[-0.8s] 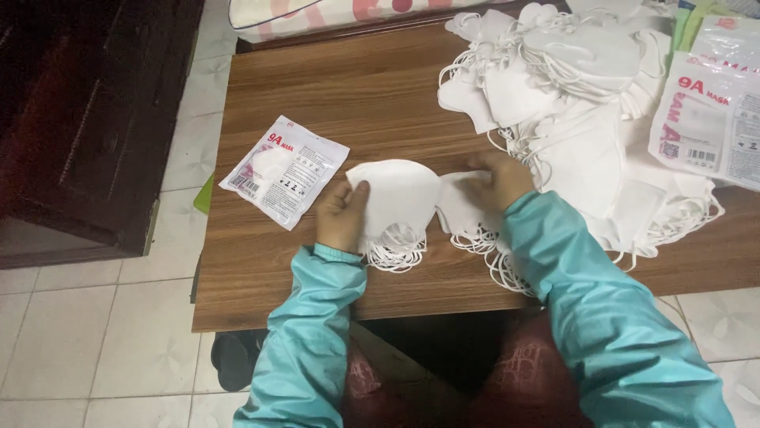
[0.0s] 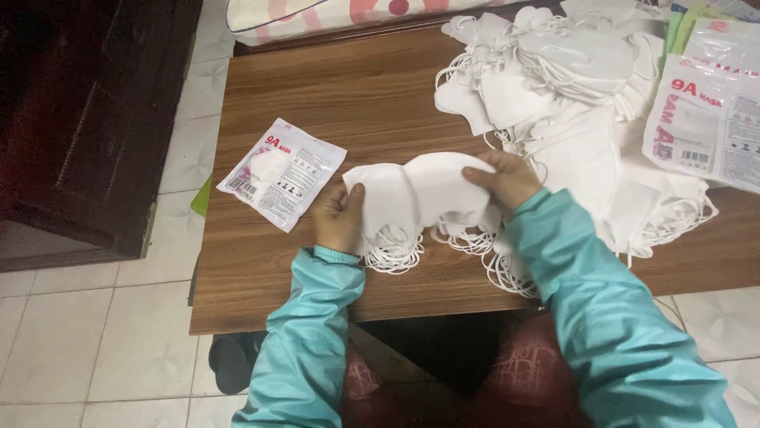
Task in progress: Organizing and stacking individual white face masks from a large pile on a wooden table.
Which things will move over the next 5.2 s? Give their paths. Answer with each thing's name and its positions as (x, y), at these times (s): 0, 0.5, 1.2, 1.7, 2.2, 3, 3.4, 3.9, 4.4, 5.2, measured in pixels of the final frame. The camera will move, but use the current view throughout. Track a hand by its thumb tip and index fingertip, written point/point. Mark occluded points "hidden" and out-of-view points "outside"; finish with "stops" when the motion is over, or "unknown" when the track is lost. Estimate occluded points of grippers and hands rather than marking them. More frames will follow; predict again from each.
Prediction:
small bunch of white masks: (380, 199) (396, 204) (379, 194) (383, 197) (402, 208) (380, 194) (376, 193) (391, 201) (384, 201) (386, 194)
white folded face mask: (449, 187) (401, 202) hidden hidden hidden hidden hidden hidden hidden hidden
white folded face mask: hidden hidden (458, 203) (460, 191) (408, 206) hidden hidden hidden hidden hidden
white folded face mask: hidden hidden hidden hidden hidden (458, 194) (467, 172) (415, 196) (429, 180) (392, 193)
left hand: (358, 186)/(362, 185) (374, 193)/(373, 189) (346, 186)/(348, 182) (358, 189)/(359, 186) (383, 197)/(379, 190) (352, 187)/(340, 175) (349, 188)/(344, 180) (375, 191)/(369, 185) (368, 192)/(364, 188) (363, 192)/(357, 186)
right hand: (463, 172)/(470, 164) (423, 193)/(430, 190) (462, 203)/(472, 175) (468, 181)/(469, 169) (423, 197)/(425, 191) (472, 200)/(483, 177) (476, 175)/(489, 154) (427, 198)/(435, 177) (436, 180)/(454, 160) (435, 188)/(447, 157)

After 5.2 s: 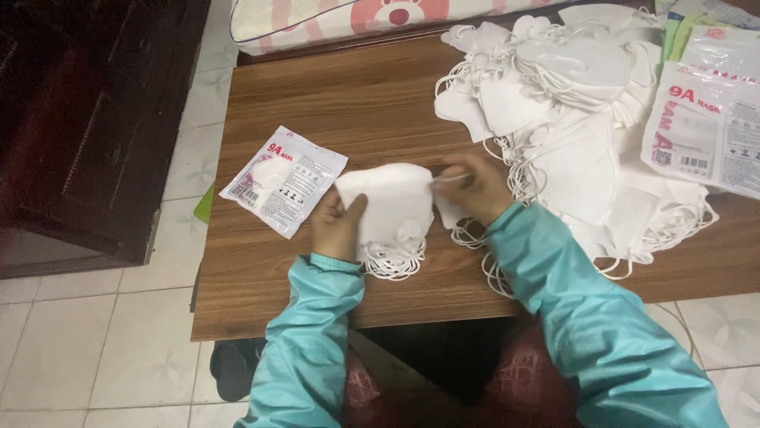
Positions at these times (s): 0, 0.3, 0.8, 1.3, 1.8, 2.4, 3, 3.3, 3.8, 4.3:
small bunch of white masks: (386, 200) (376, 193) (378, 202) (375, 208) (378, 207) (380, 210) (381, 208) (399, 211) (330, 181) (326, 185)
white folded face mask: (454, 208) (454, 208) (466, 176) (422, 196) (422, 195) (412, 201) (437, 187) (405, 211) hidden hidden
stack of white masks: (394, 250) (394, 250) (394, 250) (394, 250) (394, 250) (394, 250) (394, 250) (394, 250) (394, 250) (413, 203)
left hand: (363, 198)/(357, 192) (347, 195)/(332, 184) (355, 205)/(354, 192) (369, 197)/(368, 191) (363, 198)/(371, 197) (372, 196)/(377, 201) (369, 199)/(370, 204) (380, 203)/(377, 207) (298, 190)/(298, 183) (288, 189)/(287, 184)
right hand: (434, 194)/(446, 163) (468, 202)/(480, 169) (480, 180)/(494, 157) (439, 189)/(441, 176) (440, 186)/(444, 175) (430, 190)/(432, 182) (451, 175)/(455, 165) (419, 205)/(424, 195) (404, 217)/(409, 191) (439, 225)/(412, 206)

